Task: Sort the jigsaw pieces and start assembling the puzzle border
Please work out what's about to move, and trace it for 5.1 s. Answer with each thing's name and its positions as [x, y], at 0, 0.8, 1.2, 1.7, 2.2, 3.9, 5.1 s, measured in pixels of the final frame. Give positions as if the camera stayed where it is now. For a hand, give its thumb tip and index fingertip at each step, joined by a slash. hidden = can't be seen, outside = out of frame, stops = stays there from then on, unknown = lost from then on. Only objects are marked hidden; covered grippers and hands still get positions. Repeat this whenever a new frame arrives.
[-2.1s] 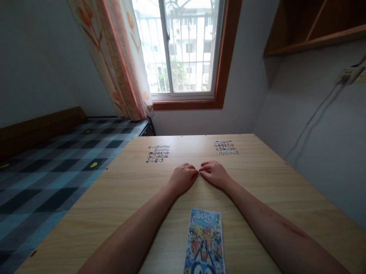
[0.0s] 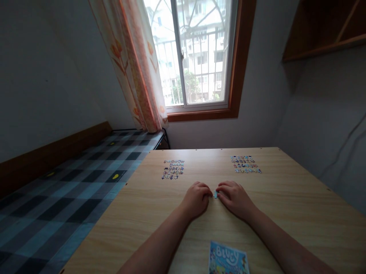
left hand: [206, 197]/[214, 198] [207, 197]/[214, 199] [206, 197]/[214, 198] [207, 196]/[214, 197] [207, 196]/[214, 197] [179, 195]/[175, 193] [207, 197]/[210, 197]

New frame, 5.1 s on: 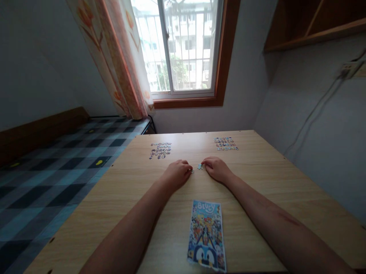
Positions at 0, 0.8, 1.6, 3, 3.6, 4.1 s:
blue patterned jigsaw piece: [193, 170] [201, 170] stops
left hand: [190, 171]/[193, 171] [199, 172]/[201, 170] [200, 171]/[200, 170] [197, 168]/[196, 169] [196, 168]/[197, 169] [192, 167]/[192, 169]

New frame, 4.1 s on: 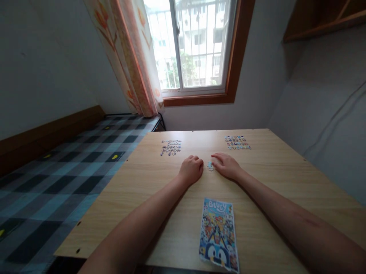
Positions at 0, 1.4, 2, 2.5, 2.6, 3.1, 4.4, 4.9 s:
left hand: [203, 165]/[202, 167] [198, 172]/[203, 170] [192, 161]/[195, 163] [166, 142]/[166, 142] [167, 143]/[167, 144] [167, 146]/[166, 147] [167, 146]/[167, 145] [187, 139]/[186, 138]

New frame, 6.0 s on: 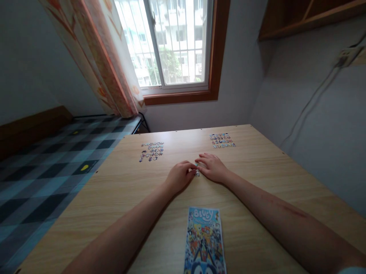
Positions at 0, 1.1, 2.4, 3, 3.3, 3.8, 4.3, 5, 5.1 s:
right hand: [198, 167]/[195, 162] [198, 169]/[196, 161] [197, 169]/[196, 161] [197, 168]/[196, 161] [197, 170]/[195, 161] [199, 166]/[196, 161] [200, 165]/[197, 163] [199, 172]/[198, 172] [199, 171]/[198, 172]

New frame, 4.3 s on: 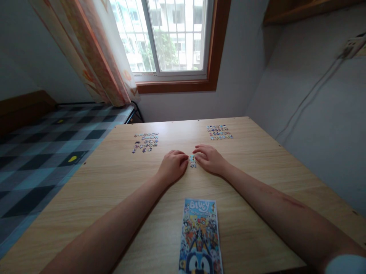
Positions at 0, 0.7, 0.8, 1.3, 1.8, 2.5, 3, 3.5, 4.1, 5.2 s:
left hand: [188, 161]/[190, 160] [186, 158]/[189, 158] [186, 158]/[189, 158] [186, 159]/[190, 159] [185, 162]/[190, 160] [145, 140]/[148, 139] [142, 144]/[144, 144] [123, 140]/[128, 140] [136, 138]/[135, 138] [146, 141]/[144, 142]
right hand: [196, 157]/[193, 155] [195, 164]/[193, 164] [195, 163]/[194, 164] [197, 159]/[194, 160] [196, 161]/[193, 163] [201, 152]/[196, 152] [200, 153]/[195, 154] [202, 151]/[197, 152] stops

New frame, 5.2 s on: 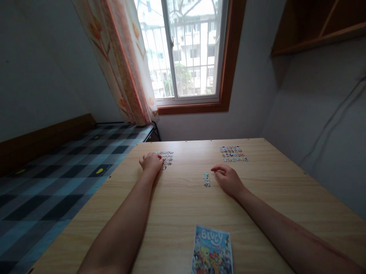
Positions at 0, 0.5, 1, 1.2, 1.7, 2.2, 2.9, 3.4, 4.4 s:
dark multicolored jigsaw piece: hidden hidden hidden [161, 156] [198, 175] [206, 188] [207, 186] [208, 185] [209, 187]
left hand: [163, 159]/[161, 159] [162, 159]/[161, 159] [162, 158]/[161, 157] [161, 156]/[161, 155] [198, 173]/[199, 174] [203, 175]/[206, 176] [205, 189]/[207, 184] [206, 188]/[209, 186] [207, 188]/[209, 186]
right hand: [216, 172]/[211, 172] [216, 173]/[211, 172] [216, 172]/[211, 172] [216, 171]/[211, 171] [216, 171]/[210, 171] [215, 171]/[210, 170] [211, 176]/[207, 174] [210, 179]/[206, 175] [209, 179]/[206, 174]

